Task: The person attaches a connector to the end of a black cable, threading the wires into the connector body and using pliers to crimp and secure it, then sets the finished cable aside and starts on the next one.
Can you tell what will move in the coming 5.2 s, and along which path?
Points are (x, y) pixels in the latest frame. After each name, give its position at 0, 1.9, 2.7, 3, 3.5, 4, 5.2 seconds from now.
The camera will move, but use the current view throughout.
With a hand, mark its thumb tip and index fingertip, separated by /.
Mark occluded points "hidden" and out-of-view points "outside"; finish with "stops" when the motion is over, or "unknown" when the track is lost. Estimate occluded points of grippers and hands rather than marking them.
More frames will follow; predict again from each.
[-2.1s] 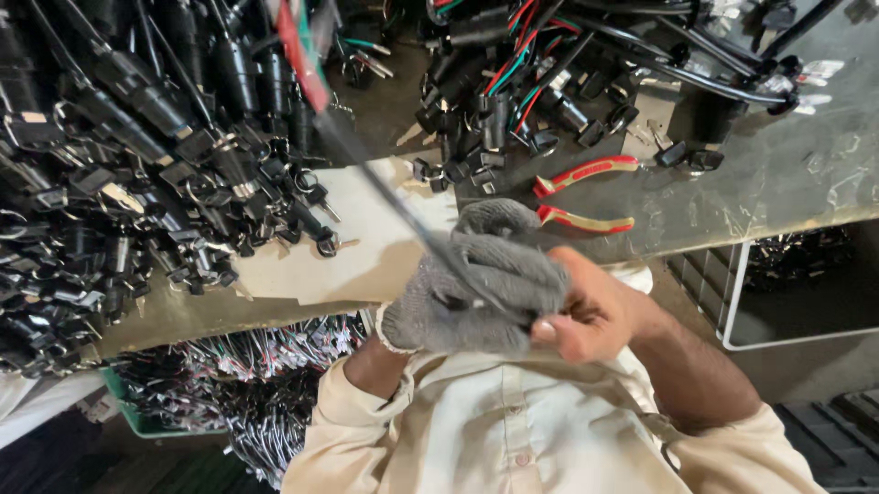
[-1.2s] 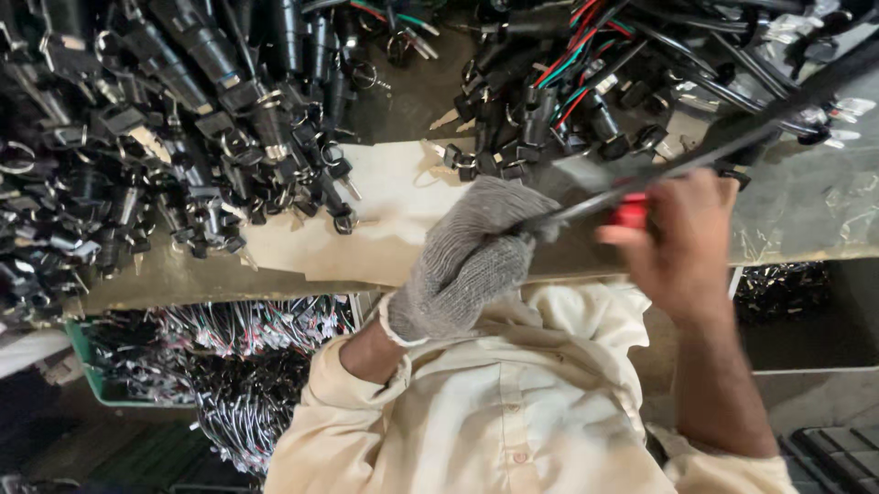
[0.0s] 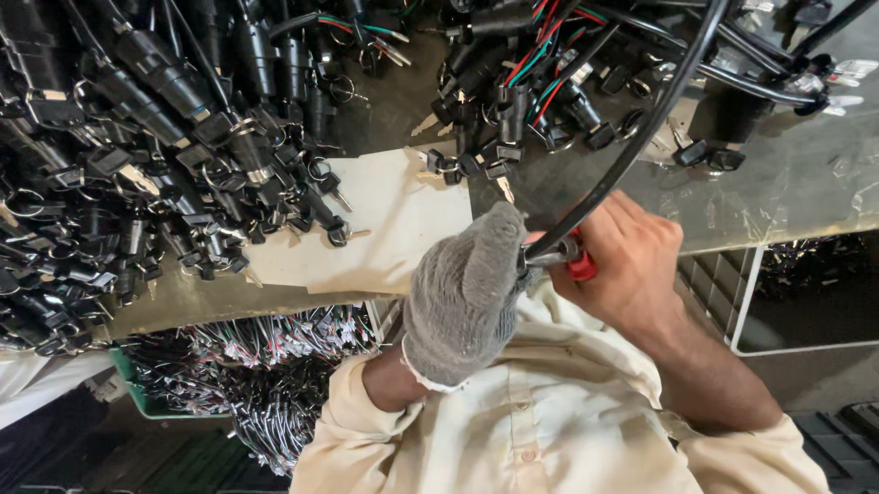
red and yellow pliers: (571, 255) (577, 194) stops
black ignition switch cable: hidden hidden (616, 271) (550, 303) (619, 351) (683, 309) (423, 205)
left hand: (512, 274)/(505, 214) (415, 167)/(340, 80) (552, 270)/(546, 209) (527, 301)/(520, 239) (611, 366)/(614, 328) (571, 343)/(605, 302) (547, 265)/(507, 199)
right hand: (547, 239)/(573, 220) outside (591, 308)/(545, 285) (551, 329)/(547, 294) (705, 384)/(638, 248) outside/(872, 147) (565, 251)/(554, 208)

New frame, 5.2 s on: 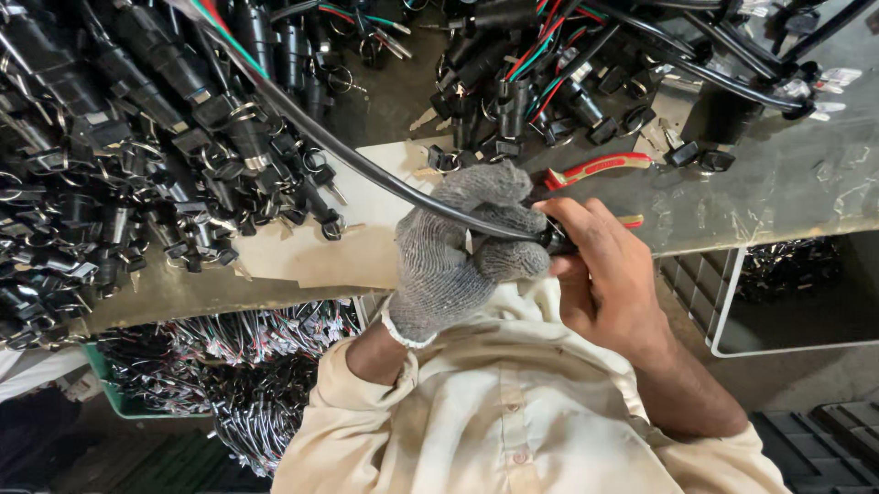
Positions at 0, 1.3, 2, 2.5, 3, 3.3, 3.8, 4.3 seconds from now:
red and yellow pliers: (577, 178) (577, 178) (559, 198) (590, 224) (573, 230) (569, 254) (553, 267) (566, 269)
black ignition switch cable: (419, 199) (431, 272) (539, 140) (636, 202) (604, 190) (595, 178) (604, 177) (624, 267)
left hand: (540, 261)/(503, 195) (545, 337)/(564, 303) (498, 234)/(509, 196) (526, 278)/(549, 228) (533, 306)/(510, 226) (518, 280)/(515, 206) (499, 269)/(511, 226) (524, 338)/(529, 242)
right hand: (559, 249)/(549, 205) (564, 324)/(507, 265) (542, 233)/(583, 173) (571, 234)/(577, 206) (545, 238)/(560, 206) (539, 235)/(566, 219) (528, 271)/(552, 241) (497, 236)/(538, 233)

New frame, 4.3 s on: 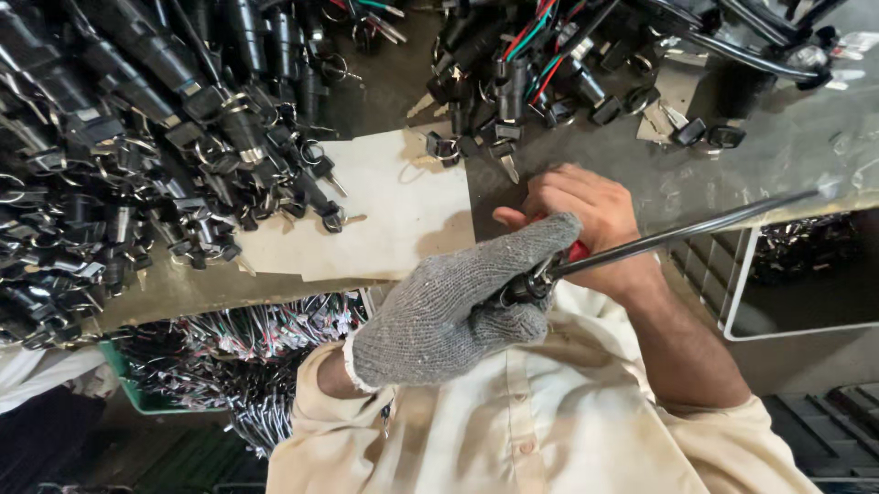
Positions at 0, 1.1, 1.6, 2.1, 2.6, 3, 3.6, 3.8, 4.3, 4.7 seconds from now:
red and yellow pliers: (571, 252) (594, 177) stops
black ignition switch cable: hidden hidden (797, 116) (767, 330) (662, 235) (477, 438) (425, 258) (645, 376) (542, 178) (437, 226)
left hand: (530, 324)/(533, 226) (414, 166)/(349, 85) (556, 173)/(511, 53) (680, 337)/(745, 298) (650, 327)/(646, 297) (537, 204)/(558, 173) (516, 337)/(534, 328) (640, 400)/(639, 378) (499, 226)/(535, 191) (509, 233)/(491, 199)

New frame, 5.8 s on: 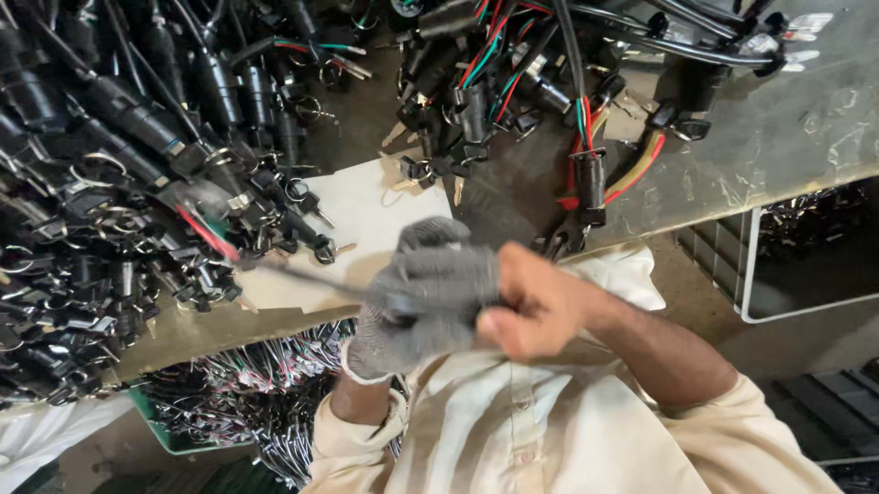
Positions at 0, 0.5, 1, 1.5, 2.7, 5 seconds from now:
red and yellow pliers: (597, 195) (597, 195) (597, 195) (597, 195) (539, 224) (537, 180)
black ignition switch cable: (391, 299) (438, 180) (461, 167) (482, 158) (542, 166) (50, 220)
black ignition switch cable: (577, 75) (577, 75) (576, 57) hidden hidden hidden
left hand: (479, 338)/(486, 285) (478, 273)/(485, 224) (465, 277)/(464, 246) (448, 275)/(454, 246) (480, 306)/(472, 204) (485, 232)/(402, 153)
right hand: (481, 323)/(466, 319) (491, 292)/(505, 229) (590, 77)/(612, 96) (566, 158)/(602, 79) (505, 234)/(532, 198) (591, 75)/(593, 74)

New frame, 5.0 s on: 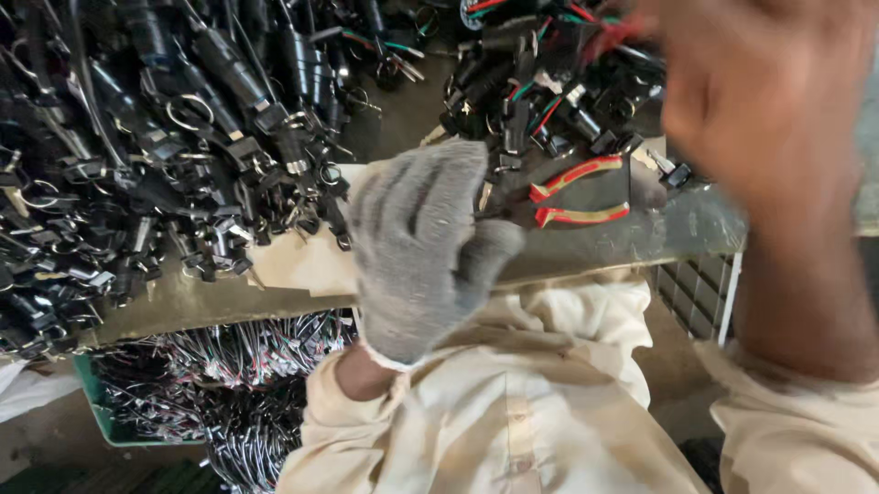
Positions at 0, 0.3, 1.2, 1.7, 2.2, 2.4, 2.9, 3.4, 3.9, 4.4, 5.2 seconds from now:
red and yellow pliers: (560, 200) (560, 200) (560, 200) (560, 200) (560, 200) (560, 200) (560, 200) (560, 200) (560, 200) (560, 200) (572, 228)
black ignition switch cable: (632, 34) (595, 115) (473, 262) (695, 334) (487, 154) (426, 225) (444, 181) (522, 170) (448, 260) (471, 140) (627, 200)
left hand: (522, 228)/(467, 144) (514, 236)/(522, 202) (472, 275)/(508, 257) (633, 357)/(635, 351) (527, 248)/(533, 219) (548, 250)/(531, 210) (551, 262)/(525, 221) (550, 261)/(555, 222) (544, 344)/(557, 318) (490, 230)/(500, 194) (513, 267)/(523, 213)
right hand: (632, 107)/(635, 106) (582, 191)/(593, 174) (512, 297)/(514, 242) outside (546, 254)/(521, 226) (568, 257)/(560, 211) (572, 254)/(559, 213) (552, 256)/(532, 245) (565, 345)/(515, 307) (525, 260)/(568, 176) (525, 229)/(561, 198)

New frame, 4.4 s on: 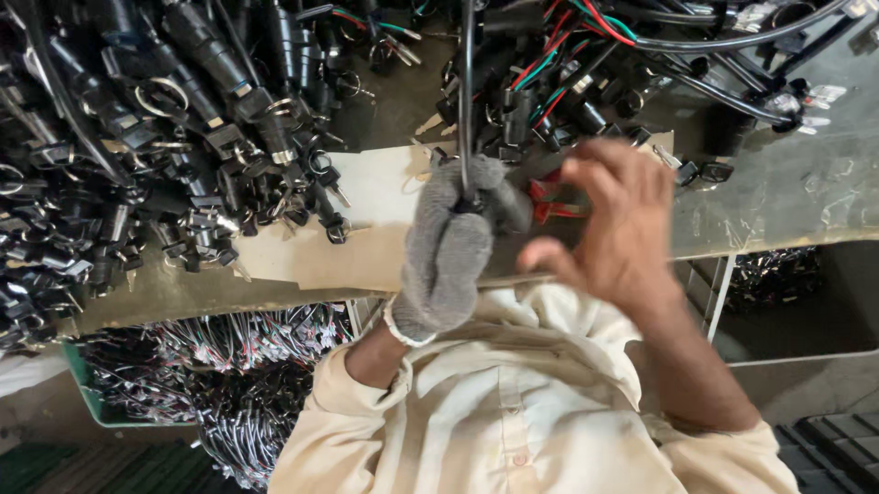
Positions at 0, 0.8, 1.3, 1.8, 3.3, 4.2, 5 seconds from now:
red and yellow pliers: (552, 200) (571, 228) (566, 244) (562, 256) (541, 223) (569, 211) (569, 211)
black ignition switch cable: (467, 130) (630, 201) (612, 231) (612, 197) (420, 260) hidden hidden
black ignition switch cable: hidden hidden hidden hidden hidden (662, 152) (606, 251)
left hand: (485, 227)/(496, 188) (508, 269)/(520, 211) (521, 317)/(526, 221) (520, 282)/(506, 211) (436, 253)/(408, 192) (580, 282)/(556, 212) (582, 271)/(589, 228)
right hand: (520, 257)/(568, 171) (521, 226)/(560, 194) (518, 246)/(567, 225) (537, 245)/(563, 231) (504, 239)/(546, 191) (631, 205)/(649, 164) (647, 275)/(597, 243)

